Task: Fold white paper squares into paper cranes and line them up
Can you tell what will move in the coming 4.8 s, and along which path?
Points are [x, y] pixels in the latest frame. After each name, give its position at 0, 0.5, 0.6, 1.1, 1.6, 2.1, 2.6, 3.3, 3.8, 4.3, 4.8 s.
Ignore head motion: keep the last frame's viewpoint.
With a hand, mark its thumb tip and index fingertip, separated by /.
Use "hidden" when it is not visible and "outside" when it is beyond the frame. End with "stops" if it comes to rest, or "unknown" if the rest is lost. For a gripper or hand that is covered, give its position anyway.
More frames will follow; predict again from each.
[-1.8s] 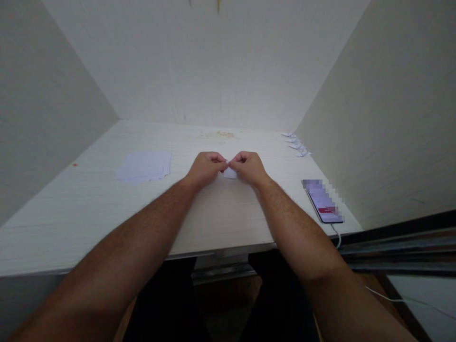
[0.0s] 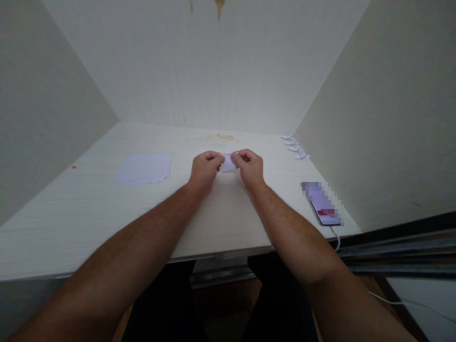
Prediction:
right hand: [231, 153]/[233, 157] [231, 151]/[234, 155] [231, 152]/[235, 156] [232, 153]/[238, 155] [230, 152]/[233, 156] [228, 157]/[230, 162] [227, 161]/[229, 166] [235, 158]/[236, 160] [228, 164]/[231, 169] [229, 164]/[235, 172] [227, 162]/[232, 170]

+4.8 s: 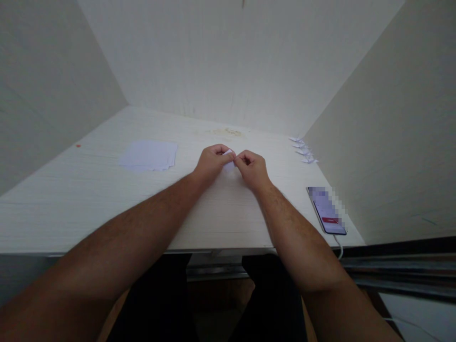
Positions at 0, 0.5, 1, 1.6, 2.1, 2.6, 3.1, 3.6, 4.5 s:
right hand: [234, 158]/[238, 166] [235, 160]/[237, 166] [234, 161]/[238, 165] [232, 158]/[242, 171] [231, 162]/[232, 161] [228, 163]/[235, 155] [227, 165]/[234, 153] [241, 152]/[242, 162] [238, 154]/[239, 163]

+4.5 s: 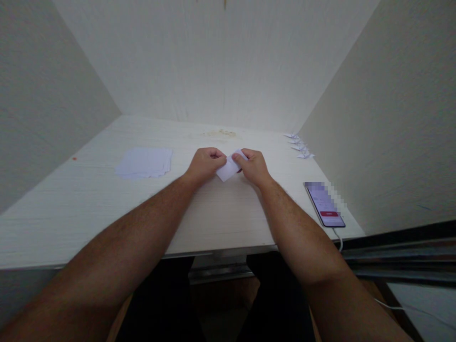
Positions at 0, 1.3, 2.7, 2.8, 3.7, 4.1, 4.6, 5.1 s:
right hand: [232, 155]/[234, 163] [234, 164]/[229, 162] [231, 160]/[234, 163] [232, 158]/[234, 163] [231, 161]/[234, 163] stops

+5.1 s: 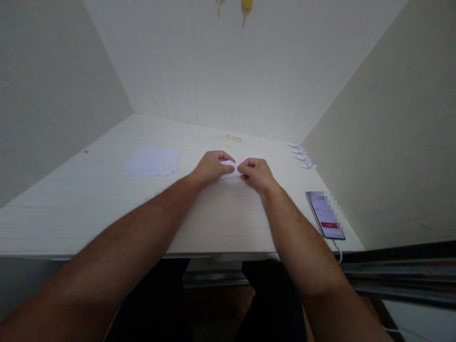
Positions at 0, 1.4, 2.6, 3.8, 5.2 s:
partly folded white paper: [232, 170] [234, 175] [231, 167] [229, 160] [239, 169]
left hand: [234, 169]/[234, 164] [239, 174]/[239, 165] [231, 163]/[228, 161] [229, 158]/[222, 159] [233, 166]/[233, 167]
right hand: [237, 168]/[240, 170] [237, 167]/[238, 170] [242, 163]/[245, 167] [238, 172]/[235, 162] [239, 164]/[242, 167]

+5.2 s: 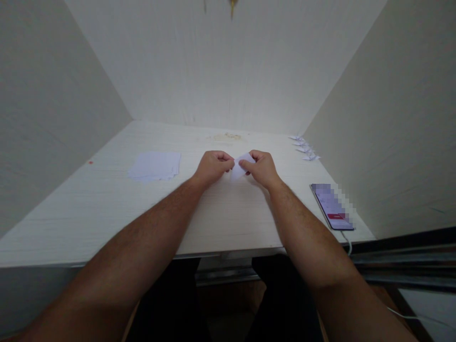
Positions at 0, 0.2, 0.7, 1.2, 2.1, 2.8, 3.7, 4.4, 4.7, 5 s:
right hand: [239, 162]/[243, 165] [240, 163]/[242, 165] [239, 164]/[241, 168] [238, 166]/[237, 164] [240, 165]/[238, 162] [237, 166]/[238, 164] [238, 164]/[236, 158] [237, 166]/[237, 161] [239, 165]/[242, 166] [242, 163]/[247, 165]

